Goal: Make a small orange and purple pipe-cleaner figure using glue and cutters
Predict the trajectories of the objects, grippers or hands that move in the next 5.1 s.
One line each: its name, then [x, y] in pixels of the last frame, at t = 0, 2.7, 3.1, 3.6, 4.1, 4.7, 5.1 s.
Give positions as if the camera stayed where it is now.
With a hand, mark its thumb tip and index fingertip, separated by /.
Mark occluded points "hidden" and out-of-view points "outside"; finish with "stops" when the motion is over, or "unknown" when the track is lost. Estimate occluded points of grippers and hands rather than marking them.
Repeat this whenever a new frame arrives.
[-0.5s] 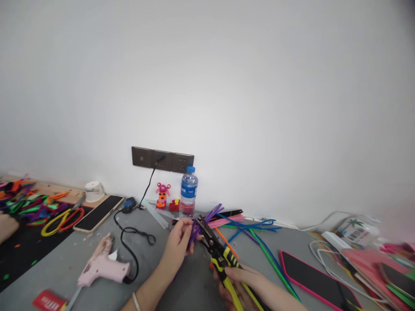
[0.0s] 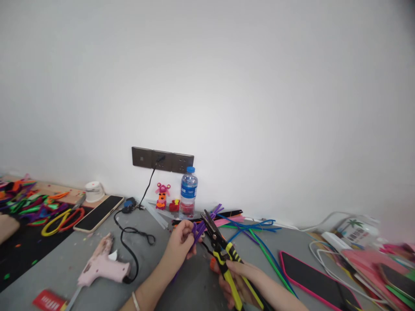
yellow and black wire cutters: [226, 256] hidden [267, 246] [274, 243] [249, 252] [250, 253] [253, 252]
purple pipe cleaner: [197, 232] [196, 230] [203, 232] [229, 275] [222, 302] stops
left hand: [199, 232]/[194, 233] [192, 232]/[194, 235] [195, 235]/[198, 236] [210, 272]/[223, 270] [189, 238]/[194, 234] [190, 232]/[192, 235] [191, 246]/[194, 248]

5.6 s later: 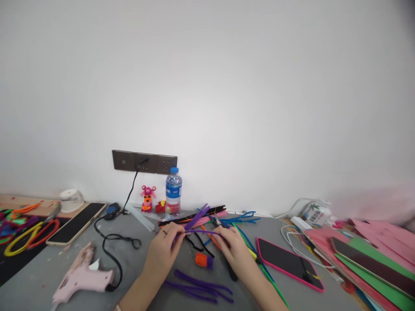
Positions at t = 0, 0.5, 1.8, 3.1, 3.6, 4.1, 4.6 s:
yellow and black wire cutters: [227, 239] [227, 239] [227, 239] [227, 240] [226, 243] [238, 234] [222, 243]
purple pipe cleaner: [200, 231] [205, 221] [205, 242] [191, 233] [187, 226] [182, 223] [184, 225]
left hand: [181, 234]/[185, 235] [189, 233]/[195, 233] [202, 253]/[206, 258] [190, 239]/[193, 252] [180, 234]/[185, 242] [177, 229]/[180, 241] [178, 230]/[181, 237]
right hand: [215, 233]/[211, 237] [217, 235]/[215, 244] [209, 240]/[207, 246] [217, 236]/[220, 223] [223, 248]/[226, 226] [237, 230]/[230, 224] [235, 237]/[211, 242]

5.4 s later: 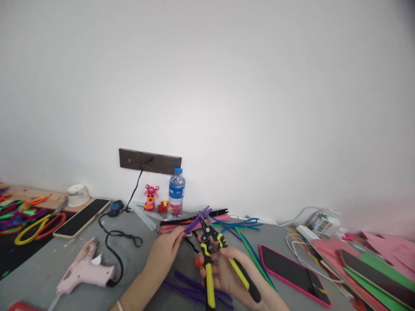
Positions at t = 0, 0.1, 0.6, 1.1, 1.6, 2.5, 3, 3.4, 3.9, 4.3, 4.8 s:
yellow and black wire cutters: [215, 250] [216, 250] [218, 257] [246, 236] [231, 248] [234, 247] stops
purple pipe cleaner: [189, 228] [189, 228] [189, 228] [204, 281] [200, 286] hidden hidden hidden hidden hidden hidden
purple pipe cleaner: hidden hidden hidden hidden hidden [219, 240] [217, 238] [200, 248] [277, 231] [312, 238] [212, 243]
left hand: [182, 233]/[187, 232] [182, 233]/[188, 231] [182, 233]/[188, 230] [202, 279]/[202, 275] [171, 240]/[175, 241] [191, 248]/[195, 251] [184, 229]/[181, 234] [193, 242]/[193, 241] [189, 230]/[190, 241] [170, 217]/[172, 222] [187, 230]/[187, 218]
right hand: [220, 250]/[207, 248] [217, 255]/[208, 249] [213, 264]/[208, 252] [235, 230]/[235, 224] [230, 251]/[233, 226] [220, 238]/[209, 234] [239, 223]/[234, 235] [211, 252]/[217, 285] [281, 223]/[279, 232] [313, 231]/[306, 227] [236, 228]/[223, 240]

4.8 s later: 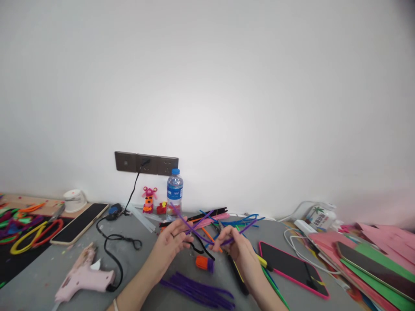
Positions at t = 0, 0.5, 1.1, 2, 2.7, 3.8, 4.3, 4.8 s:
purple pipe cleaner: [211, 243] [213, 250] [211, 255] [205, 258] [197, 262] [195, 271] stops
left hand: [186, 231]/[185, 219] [188, 234]/[192, 238] [184, 227]/[188, 230] [181, 227]/[188, 229] [197, 248]/[206, 248] [201, 256]/[198, 262] [196, 251]/[193, 254] [194, 249]/[189, 256]
right hand: [234, 227]/[221, 239] [239, 225]/[230, 239] [237, 230]/[225, 249] [230, 229]/[223, 249] [199, 268]/[203, 310] outside [191, 290]/[191, 308] [189, 302]/outside

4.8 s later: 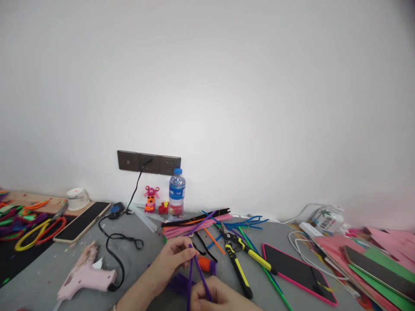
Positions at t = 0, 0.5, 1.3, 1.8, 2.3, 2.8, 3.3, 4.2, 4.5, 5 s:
yellow and black wire cutters: [236, 249] [236, 249] [236, 249] [236, 249] [236, 249] [233, 247] [250, 243] [216, 257] [217, 252] [216, 253]
purple pipe cleaner: [196, 274] [201, 274] [221, 250] [216, 255] [211, 263] [180, 222] [187, 226] [187, 228] [190, 229] [191, 230]
left hand: [197, 250]/[191, 257] [196, 247]/[196, 255] [196, 243]/[191, 249] [205, 269]/[208, 276] [208, 275]/[210, 287] [184, 229]/[182, 234] [186, 233]/[190, 227] [183, 233]/[190, 235] [186, 237]/[195, 236] [185, 239]/[193, 236]
right hand: [192, 305]/outside [195, 306]/outside [213, 250]/[204, 242] [216, 245]/[211, 266] [215, 245]/[208, 254] [231, 260]/[233, 235] [245, 238]/[241, 231] [225, 244]/[206, 257] [224, 242]/[212, 258] [215, 248]/[204, 253]

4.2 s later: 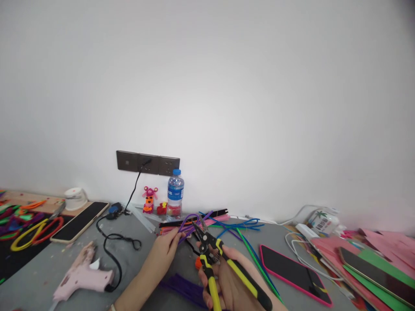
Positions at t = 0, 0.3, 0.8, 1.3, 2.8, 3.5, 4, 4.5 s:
yellow and black wire cutters: [213, 257] [215, 253] [213, 254] [249, 232] [231, 249] [234, 253] stops
purple pipe cleaner: [185, 228] [188, 229] [189, 230] [204, 263] [196, 283] hidden hidden hidden
purple pipe cleaner: hidden hidden hidden hidden [183, 208] [222, 228] [197, 240] [185, 242]
left hand: [181, 234]/[189, 235] [184, 238]/[192, 237] [183, 240]/[191, 237] [195, 264]/[200, 265] [172, 227]/[176, 224] [182, 228]/[184, 237] [195, 246]/[198, 250] [189, 238]/[191, 243]
right hand: [222, 244]/[204, 257] [221, 243]/[209, 258] [213, 248]/[202, 254] [247, 223]/[244, 226] [227, 253]/[233, 230] [245, 236]/[228, 229] [201, 237]/[203, 227] [184, 236]/[188, 239]

